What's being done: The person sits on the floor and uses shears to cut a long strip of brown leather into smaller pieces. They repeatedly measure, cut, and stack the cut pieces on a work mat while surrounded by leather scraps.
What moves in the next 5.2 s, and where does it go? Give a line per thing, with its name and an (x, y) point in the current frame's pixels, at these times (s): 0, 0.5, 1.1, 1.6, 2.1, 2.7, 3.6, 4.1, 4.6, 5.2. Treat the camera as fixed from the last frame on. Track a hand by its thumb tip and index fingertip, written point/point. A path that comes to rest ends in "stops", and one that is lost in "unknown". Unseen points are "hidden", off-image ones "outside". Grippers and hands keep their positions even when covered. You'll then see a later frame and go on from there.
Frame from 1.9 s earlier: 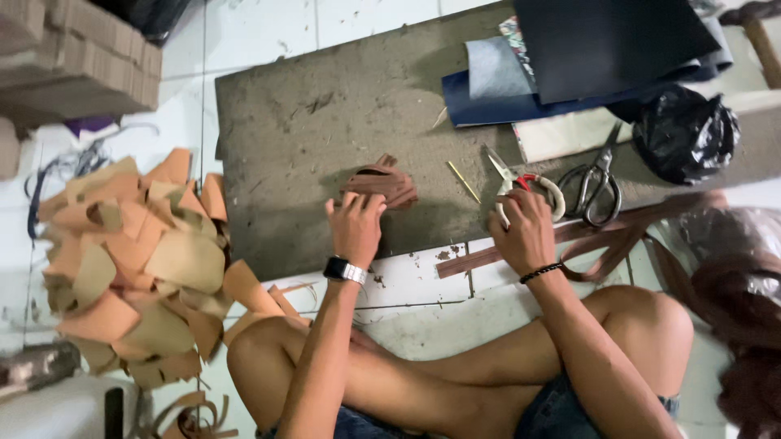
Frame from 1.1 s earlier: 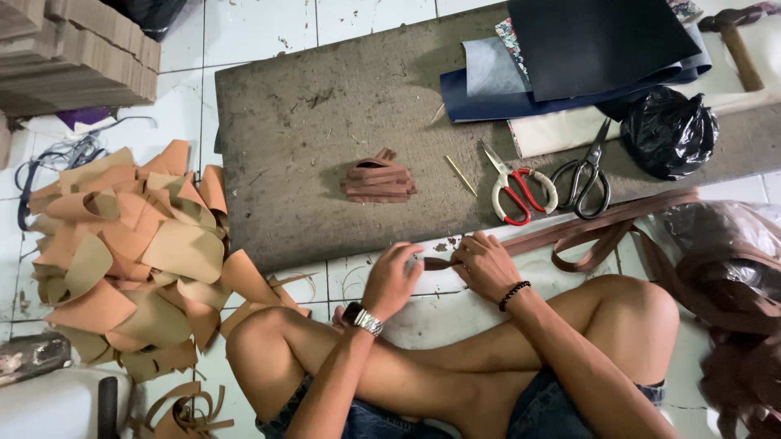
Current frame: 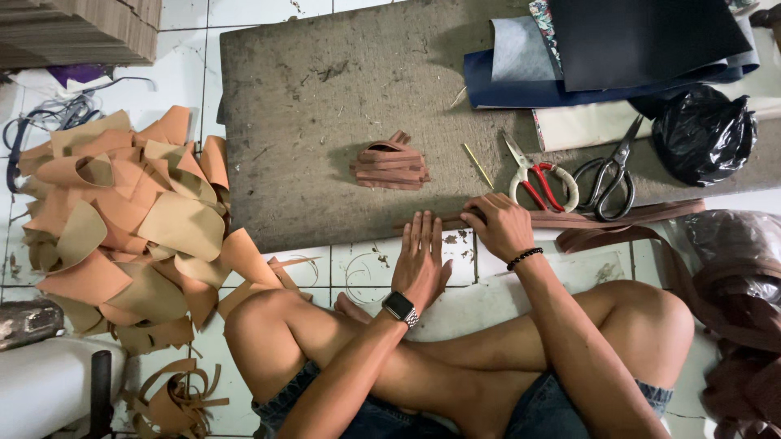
red and white handled shears: (535, 178) (535, 178) (535, 178) (535, 178) (535, 178) (573, 139) (482, 281) (476, 276) (473, 273) (469, 277)
left hand: (450, 262)/(439, 223) (453, 261)/(443, 220) (452, 259)/(443, 218) (454, 260)/(445, 216) (452, 262)/(445, 218) (454, 262)/(451, 217) (455, 266)/(454, 217) (459, 261)/(454, 216) (460, 259)/(454, 215) (440, 216)/(438, 212)
right hand: (465, 216)/(468, 209) (469, 213)/(474, 206) (470, 213)/(474, 205) (477, 213)/(479, 205) (497, 202)/(503, 197) (568, 169)/(587, 130) (470, 272)/(472, 276) (460, 266)/(467, 274) (461, 263)/(466, 268) (453, 272)/(465, 275)

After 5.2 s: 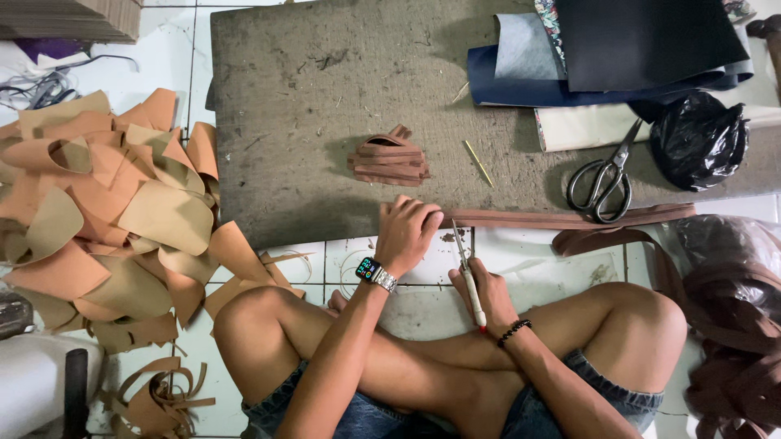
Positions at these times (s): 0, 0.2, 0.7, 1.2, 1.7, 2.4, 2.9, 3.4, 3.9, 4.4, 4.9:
red and white handled shears: (469, 278) (469, 277) (470, 273) (466, 268) (464, 268) (474, 269) (530, 178) (532, 186) stops
long brown strip: (549, 221) (551, 221) (552, 221) (553, 221) (553, 221) (582, 225) (582, 225) (571, 233) (569, 234) (556, 225) (550, 227)
short brown strip piece: hidden hidden hidden hidden hidden (418, 224) (400, 159) hidden hidden hidden hidden
left hand: (443, 216)/(440, 211) (446, 217)/(439, 220) (446, 224)/(443, 227) (447, 225)/(443, 229) (445, 226)/(441, 230) (441, 222)/(435, 228) (384, 160)/(384, 137) (445, 261)/(444, 254) (423, 241)/(423, 241) (425, 245)/(428, 219) (448, 261)/(440, 220)
right hand: (453, 273)/(464, 276) (454, 274)/(459, 282) (453, 268)/(458, 277) (450, 262)/(455, 271) (449, 260)/(456, 271) (461, 261)/(469, 247) (525, 195)/(536, 170) (490, 254)/(483, 244) (460, 234)/(465, 232) (472, 213)/(479, 211) (474, 214)/(481, 211)

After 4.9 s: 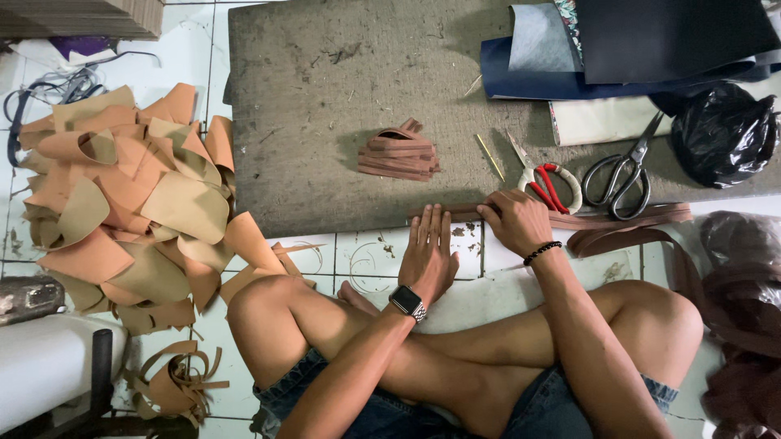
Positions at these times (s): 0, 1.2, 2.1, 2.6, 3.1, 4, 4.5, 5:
red and white handled shears: (539, 179) (539, 179) (539, 179) (535, 172) (555, 149) (491, 280) (483, 273) (483, 275)
long brown strip: (558, 221) (567, 220) (572, 218) (520, 212) (544, 215) stops
left hand: (456, 255)/(448, 214) (458, 256)/(454, 212) (459, 260)/(455, 212) (460, 259)/(460, 212) (459, 259)/(460, 212) (460, 259)/(460, 211) (464, 254)/(461, 211) (453, 238)/(455, 207)
right hand: (482, 208)/(490, 206) (488, 206)/(497, 201) (503, 209)/(506, 182) (533, 187)/(535, 185) (565, 165)/(569, 137) (473, 258)/(471, 280) (467, 254)/(476, 271) (467, 260)/(479, 274)

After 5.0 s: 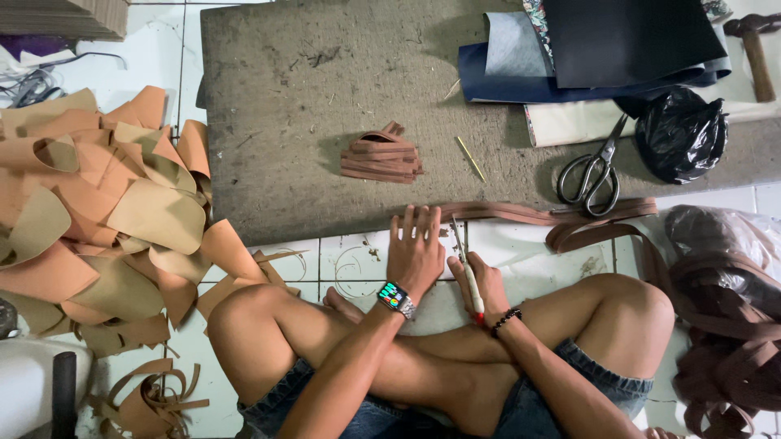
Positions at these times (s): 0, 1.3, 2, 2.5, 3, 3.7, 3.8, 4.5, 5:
red and white handled shears: (469, 274) (462, 267) (463, 263) (462, 264) (463, 265) (461, 267) (462, 267) (463, 266) (477, 258)
left hand: (438, 239)/(439, 208) (437, 218)/(431, 220) (437, 220)/(432, 224) (437, 219)/(433, 222) (439, 220)/(434, 225) (441, 222)/(437, 228) (441, 222)/(437, 228) (443, 225)/(437, 232) (428, 207)/(425, 214)
right hand: (452, 260)/(464, 274) (444, 259)/(449, 273) (444, 258)/(449, 270) (446, 256)/(453, 264) (447, 256)/(453, 262) (447, 257)/(453, 264) (447, 256)/(452, 263) (449, 256)/(454, 264) (461, 246)/(462, 257)

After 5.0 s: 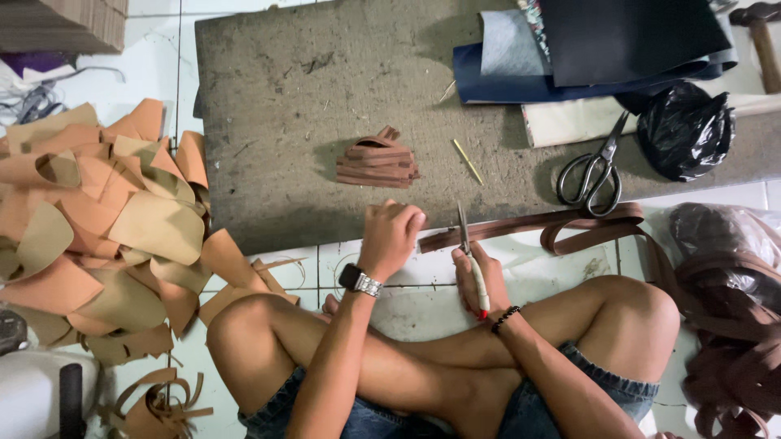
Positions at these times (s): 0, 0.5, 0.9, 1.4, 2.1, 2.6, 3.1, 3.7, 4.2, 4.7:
red and white handled shears: (473, 265) (478, 255) (516, 183) (525, 185) stops
long brown strip: (531, 222) (531, 222) (508, 230) (537, 231) (536, 224) stops
short brown strip piece: (393, 213) (373, 179) (373, 179) (373, 179) hidden hidden hidden hidden hidden hidden
left hand: (422, 214)/(421, 221) (406, 212)/(416, 200) (436, 253)/(436, 244) (427, 244)/(425, 237) (446, 258)/(439, 222) (438, 261)/(427, 222) (437, 260)/(427, 222) (431, 264)/(431, 221) stops
right hand: (457, 253)/(459, 264) (463, 247)/(476, 236) (520, 198)/(530, 173) (446, 244)/(444, 231) (450, 218)/(452, 211) (449, 213)/(451, 207) (453, 213)/(458, 207) (458, 207)/(461, 206) (453, 217)/(459, 204) (458, 208)/(461, 203)

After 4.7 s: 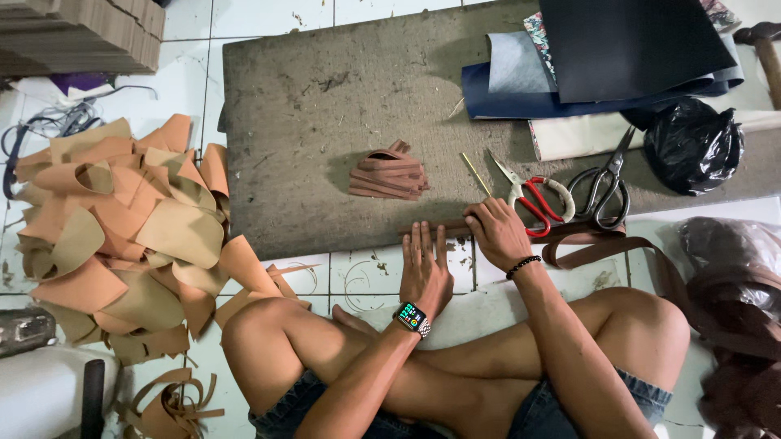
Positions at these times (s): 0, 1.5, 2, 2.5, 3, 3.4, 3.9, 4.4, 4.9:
red and white handled shears: (530, 196) (530, 196) (530, 196) (525, 192) (532, 231) (486, 294) (480, 287) (473, 282) (474, 283)
long brown strip: (537, 234) (538, 235) (538, 233) (509, 230) (509, 228) (526, 233) stops
left hand: (440, 272)/(440, 228) (452, 274)/(450, 226) (453, 275)/(452, 226) (452, 269)/(453, 224) (446, 263)/(450, 225) (447, 269)/(450, 225) (453, 261)/(449, 226) (453, 258)/(450, 224) (436, 237)/(438, 208)
right hand: (465, 217)/(468, 213) (469, 218)/(472, 211) (478, 216)/(474, 214) (528, 212)/(531, 195) (523, 223)/(536, 201) (468, 278)/(466, 291) (462, 279)/(465, 284) (461, 270)/(466, 270) (457, 274)/(466, 275)

